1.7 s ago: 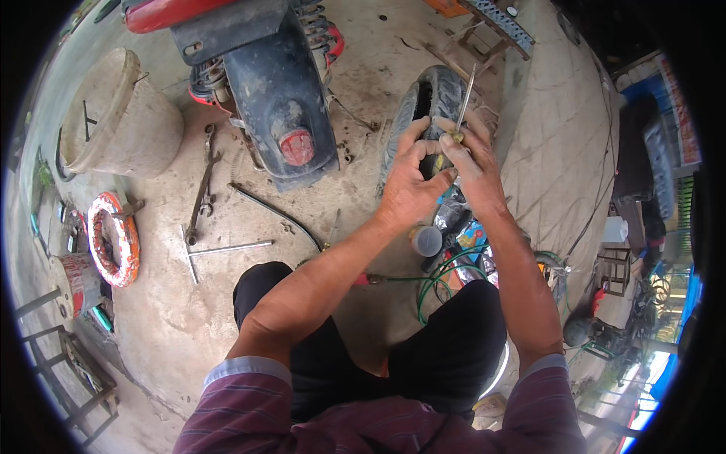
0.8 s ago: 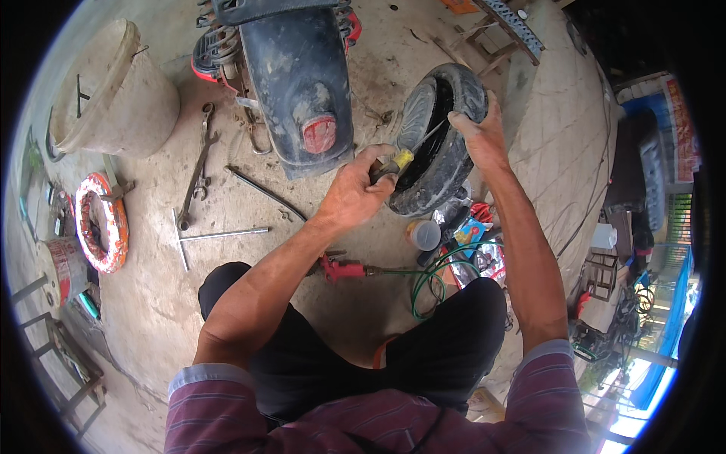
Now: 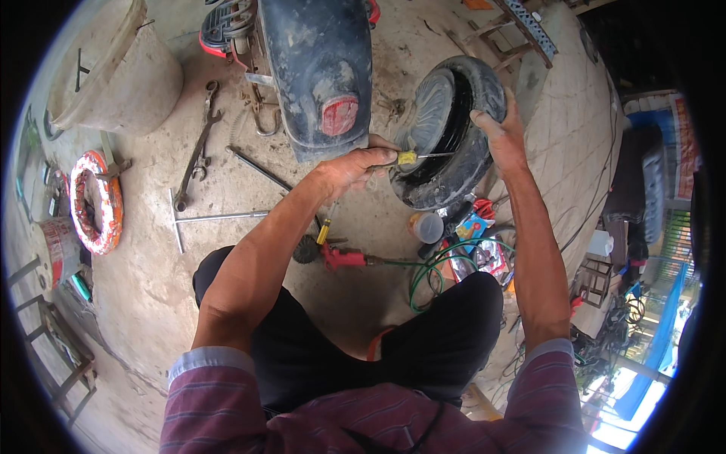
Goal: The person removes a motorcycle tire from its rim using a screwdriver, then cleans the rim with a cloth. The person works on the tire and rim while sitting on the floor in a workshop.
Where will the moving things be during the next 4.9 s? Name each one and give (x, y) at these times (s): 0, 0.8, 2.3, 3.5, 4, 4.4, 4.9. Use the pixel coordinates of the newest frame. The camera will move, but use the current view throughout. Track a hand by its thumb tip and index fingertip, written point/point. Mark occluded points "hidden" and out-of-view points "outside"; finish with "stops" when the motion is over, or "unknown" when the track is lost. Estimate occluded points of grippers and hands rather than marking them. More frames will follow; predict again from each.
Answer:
black rubber tire: (450, 134) (452, 121) (462, 123) (468, 127) (464, 126) (468, 123) (464, 115)
black wheel rim with hub: (436, 127) (426, 126) (439, 126) (447, 134) (446, 129) (451, 125) (452, 117)
large yellow and black screwdriver: (408, 158) hidden (487, 175) (493, 171) (495, 167) (511, 144) (513, 136)
left hand: (394, 154)/(398, 154) (524, 208)/(506, 205) (547, 189)/(526, 184) (460, 142)/(453, 87) (455, 139)/(447, 88) (465, 117)/(470, 77) (471, 118)/(466, 80)
right hand: (475, 110)/(500, 86) (458, 120)/(486, 87) (461, 181)/(470, 157) (483, 145)/(506, 128) (484, 144)/(510, 125) (504, 125)/(511, 114) (507, 116)/(509, 106)

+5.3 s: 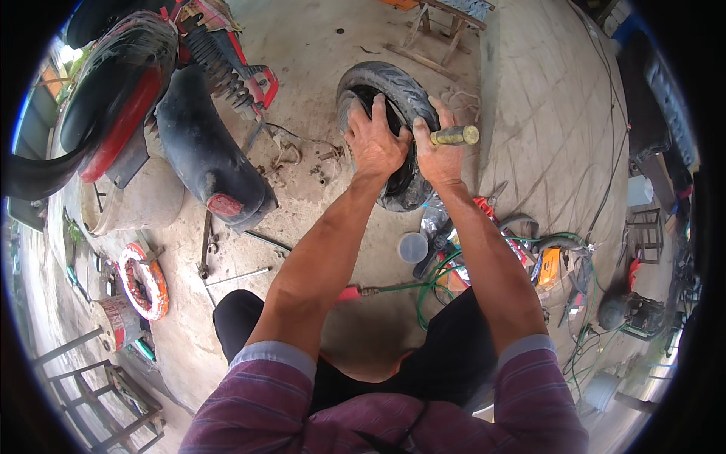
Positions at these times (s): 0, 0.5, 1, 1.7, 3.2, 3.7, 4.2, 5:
black rubber tire: (389, 134) (383, 134) (392, 133) (396, 137) (394, 144) (395, 152) (392, 147) (376, 141)
black wheel rim with hub: (374, 138) (363, 141) (374, 136) (383, 143) (378, 156) (376, 171) (384, 176) (360, 155)
large yellow and black screwdriver: (439, 136) (423, 137) (448, 145) (446, 154) (431, 176) (431, 181) (425, 173) (425, 169)
left hand: (404, 131)/(377, 96) (400, 130)/(376, 97) (403, 140)/(383, 105) (395, 148)/(376, 111) (410, 112)/(388, 102) (411, 119)/(393, 103) (371, 155)/(363, 151) (319, 274)/(309, 265)
right hand: (414, 121)/(433, 100) (427, 154)/(430, 141) (451, 158)/(467, 146) (451, 166)/(464, 149) (439, 190)/(450, 171) (435, 195)/(448, 180) (429, 187)/(445, 172) (430, 180)/(443, 166)

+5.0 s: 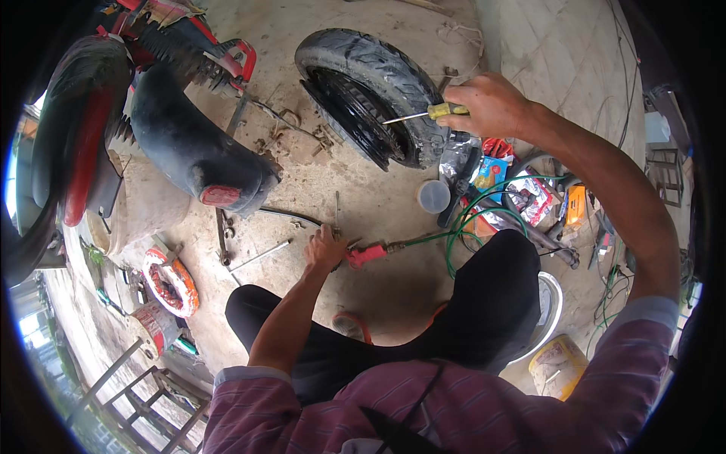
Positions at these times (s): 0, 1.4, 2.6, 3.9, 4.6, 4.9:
black rubber tire: (372, 98) (372, 98) (386, 92) (370, 86) (350, 92) (342, 92)
black wheel rim with hub: (349, 120) (349, 120) (376, 108) (359, 112) (341, 118) (339, 117)
large yellow and black screwdriver: (437, 111) (433, 89) (430, 101) (404, 141) (419, 112) (407, 88)
small yellow screwdriver: (337, 225) (442, 158) (381, 227) stops
left hand: (342, 235)/(331, 228) (453, 155)/(459, 169) (355, 75)/(371, 28) (356, 79)/(331, 41) (356, 89)/(339, 49) (361, 91)/(341, 52)
right hand: (445, 123)/(456, 106) (436, 104)/(455, 94) (424, 115)/(443, 112) (406, 146)/(397, 146) (430, 124)/(426, 107) (416, 30)/(418, 25)

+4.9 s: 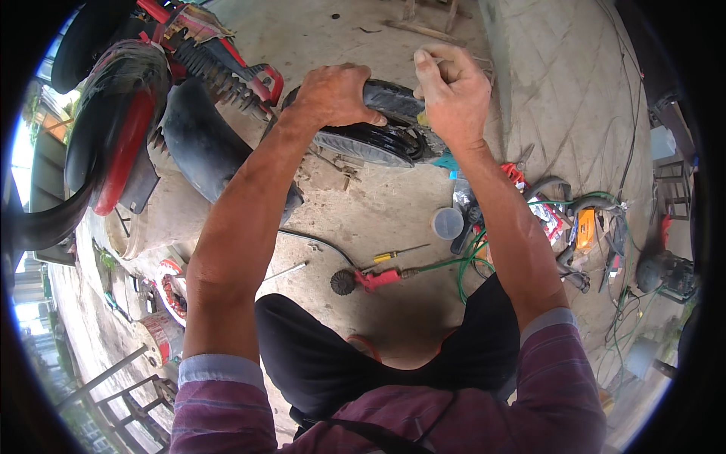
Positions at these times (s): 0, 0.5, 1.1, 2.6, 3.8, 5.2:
black rubber tire: (365, 120) (371, 111) (375, 99) (362, 129) (380, 107) (433, 129)
black wheel rim with hub: (363, 143) (366, 134) (359, 120) (335, 150) (358, 128) (363, 176)
large yellow and black screwdriver: (424, 118) (424, 96) (430, 80) hidden hidden (444, 148)
left hand: (381, 120)/(363, 83) (389, 102)/(374, 63) (419, 126)/(407, 106) (393, 168)/(387, 166) (401, 167)/(406, 139) (346, 193)/(369, 191)
right hand: (432, 64)/(434, 59) (417, 33)/(416, 37) (416, 22)/(418, 31) (428, 83)/(430, 96) (352, 72)/(375, 44) (463, 131)/(498, 105)

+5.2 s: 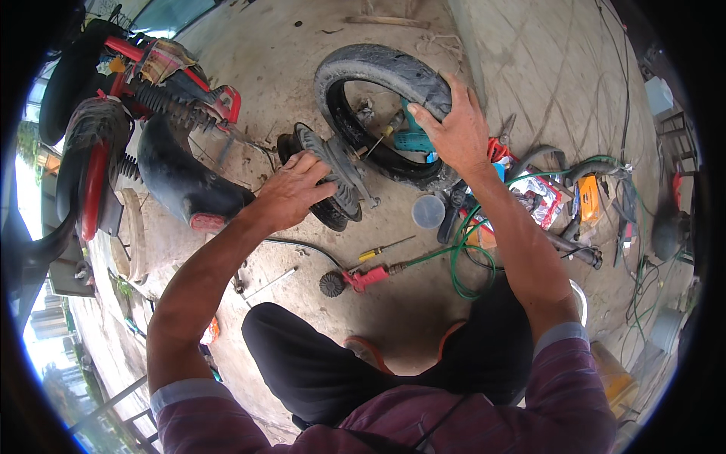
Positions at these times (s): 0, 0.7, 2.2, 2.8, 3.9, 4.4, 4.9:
black rubber tire: (386, 116) (410, 123) (399, 91) (386, 96) (375, 110) (376, 109) (390, 97)
left hand: (307, 196)/(329, 190) (328, 218)/(335, 187) (265, 179)/(290, 162) (264, 185)/(281, 162) (238, 185)/(258, 161) (242, 181)/(259, 155) (264, 197)/(279, 162)
right hand: (410, 111)/(447, 75) (432, 122)/(454, 98) (575, 98)/(545, 70) (548, 100)/(515, 67) (562, 56)/(507, 59) (567, 58)/(517, 52) (576, 64)/(531, 52)

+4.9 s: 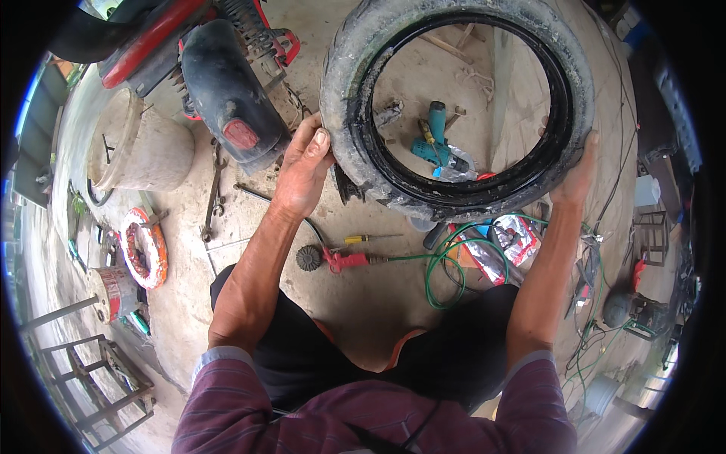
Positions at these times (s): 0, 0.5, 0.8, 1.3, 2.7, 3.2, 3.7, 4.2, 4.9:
black rubber tire: (458, 100) (496, 152) (482, 144) (467, 138) (506, 248) (536, 175) (471, 64) (447, 45) (449, 50)
left hand: (321, 131)/(335, 111) (386, 220)/(380, 157) (378, 205)/(373, 152) (360, 173)/(349, 153) (392, 238)/(407, 244) (414, 201)/(439, 208) (411, 155)/(423, 148) (402, 148)/(406, 135) (413, 152)/(404, 134)
right hand: (593, 134)/(562, 115) (590, 153)/(576, 132) (583, 145)/(564, 128) (583, 135)/(557, 136) (643, 210)/(600, 171) (645, 157)/(619, 105) (601, 130)/(603, 90) (574, 103)/(592, 71) (580, 105)/(595, 80)

